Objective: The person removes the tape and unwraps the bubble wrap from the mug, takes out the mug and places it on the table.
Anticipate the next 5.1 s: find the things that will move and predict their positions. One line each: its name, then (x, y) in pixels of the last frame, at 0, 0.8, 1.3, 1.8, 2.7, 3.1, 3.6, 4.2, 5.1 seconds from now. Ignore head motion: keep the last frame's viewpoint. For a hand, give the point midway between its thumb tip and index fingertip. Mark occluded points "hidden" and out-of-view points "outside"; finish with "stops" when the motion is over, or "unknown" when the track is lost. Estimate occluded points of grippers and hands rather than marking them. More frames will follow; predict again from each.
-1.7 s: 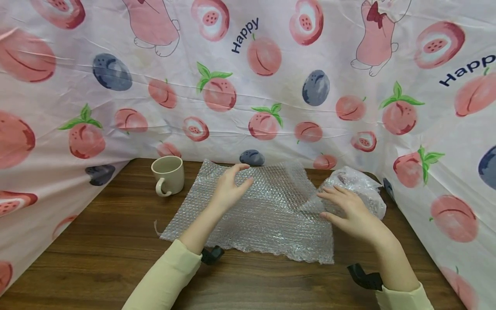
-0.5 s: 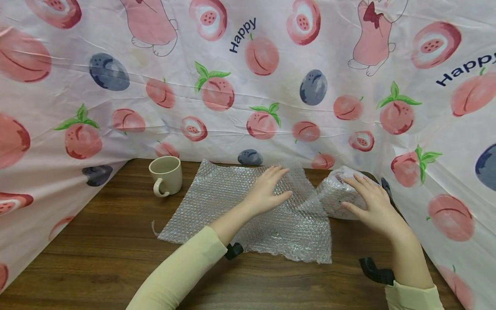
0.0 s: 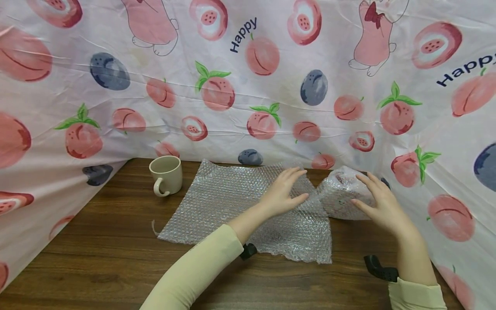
pink patterned mug: (346, 195) (346, 195) (346, 195) (348, 194) (351, 195) (351, 194) (349, 194) (349, 192) (355, 191)
whitish bubble wrap: (345, 193) (345, 193) (345, 193) (353, 193) (356, 193) (356, 193) (354, 193) (353, 192) (358, 191)
left hand: (298, 182) (319, 180) (325, 177) (329, 177) (331, 186) (327, 185) (327, 186) (328, 186) (333, 185)
right hand: (344, 187) (355, 185) (359, 187) (360, 191) (355, 193) (352, 193) (351, 191) (350, 191) (357, 188)

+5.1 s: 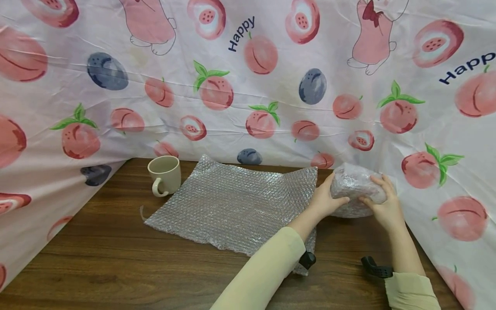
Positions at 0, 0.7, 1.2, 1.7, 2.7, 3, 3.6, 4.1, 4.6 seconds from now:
pink patterned mug: (354, 189) (360, 183) (367, 177) (361, 178) (337, 180) (330, 180) (313, 179) (303, 180) (288, 180)
whitish bubble wrap: (357, 189) (363, 183) (371, 177) (366, 177) (341, 180) (333, 180) (316, 178) (306, 179) (290, 180)
left hand: (332, 184) (338, 176) (345, 171) (340, 171) (317, 173) (309, 174) (294, 173) (285, 174) (270, 174)
right hand: (356, 187) (366, 181) (373, 178) (369, 178) (342, 180) (334, 180) (318, 179) (307, 181) (292, 179)

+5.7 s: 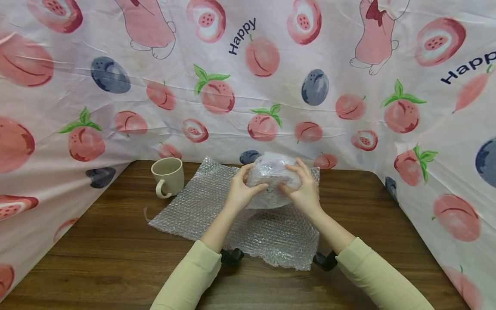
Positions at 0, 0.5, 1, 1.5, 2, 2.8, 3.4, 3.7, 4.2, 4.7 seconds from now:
pink patterned mug: (270, 180) (266, 185) (265, 189) (265, 190) (266, 190) (266, 190) (265, 191) stops
whitish bubble wrap: (272, 180) (269, 185) (267, 189) (266, 189) (267, 189) (268, 189) (267, 190) (267, 193) (269, 196) (269, 198)
left hand: (254, 174) (250, 179) (249, 181) (248, 181) (250, 182) (248, 182) stops
right hand: (274, 177) (269, 181) (268, 184) (268, 187) (269, 190) (270, 191) (265, 185) (262, 180) (255, 178) (253, 184)

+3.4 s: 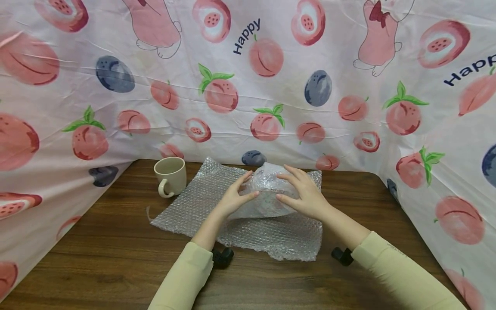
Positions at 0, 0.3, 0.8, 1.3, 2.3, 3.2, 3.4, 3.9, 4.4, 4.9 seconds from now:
right hand: (268, 185) (265, 180) (258, 178) (256, 184) (261, 190) (262, 189) (264, 186) (267, 181) (267, 178) (277, 176)

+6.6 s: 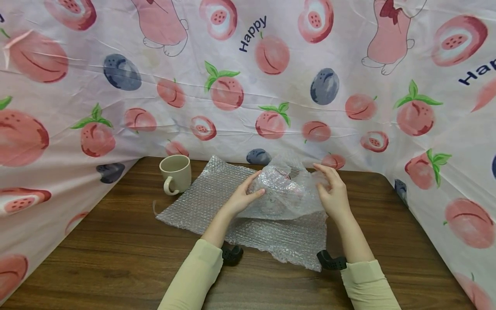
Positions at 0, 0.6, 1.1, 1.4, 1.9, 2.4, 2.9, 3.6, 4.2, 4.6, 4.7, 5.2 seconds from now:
whitish bubble wrap: (286, 192) (289, 193) (290, 196) (291, 198) (292, 202) (292, 215) (291, 219) (287, 223) stops
right hand: (306, 174) (309, 183) (313, 187) (314, 190) (316, 199) (313, 212) (302, 222) (297, 232) stops

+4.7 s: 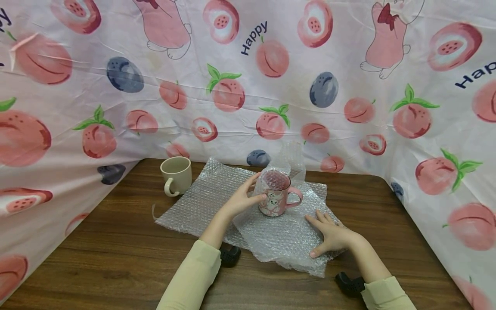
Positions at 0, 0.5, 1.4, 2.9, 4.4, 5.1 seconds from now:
left hand: (255, 183) (255, 183) (247, 175) (224, 174) (234, 190) (236, 174)

